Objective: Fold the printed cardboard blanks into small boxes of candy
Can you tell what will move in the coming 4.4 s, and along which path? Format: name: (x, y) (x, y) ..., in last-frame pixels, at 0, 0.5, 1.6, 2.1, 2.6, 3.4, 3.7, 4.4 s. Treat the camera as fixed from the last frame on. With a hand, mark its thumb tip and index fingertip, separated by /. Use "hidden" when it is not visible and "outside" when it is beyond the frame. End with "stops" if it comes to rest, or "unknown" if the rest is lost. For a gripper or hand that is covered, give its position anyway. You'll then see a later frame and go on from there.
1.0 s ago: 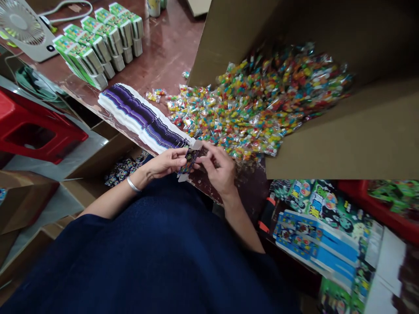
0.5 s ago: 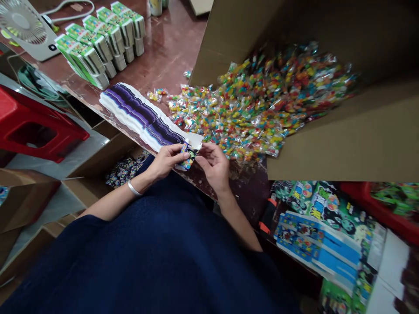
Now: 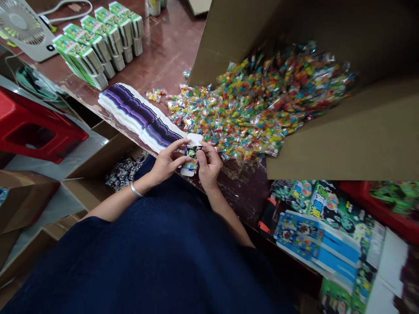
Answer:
clear-wrapped colorful candy: hidden hidden (227, 142) (242, 146) hidden hidden hidden hidden
left hand: (191, 160)/(189, 143) (190, 161)/(181, 148) (185, 170)/(188, 155) (191, 165)/(191, 155) (193, 161)/(188, 140) (191, 164)/(187, 147) (191, 164)/(191, 146) (177, 158)/(180, 144)
right hand: (198, 152)/(198, 145) (195, 149)/(198, 151) (210, 143)/(217, 139) (232, 137)/(227, 135) (198, 151)/(197, 140) (194, 149)/(198, 149) (196, 148)/(197, 155) (198, 147)/(198, 141)

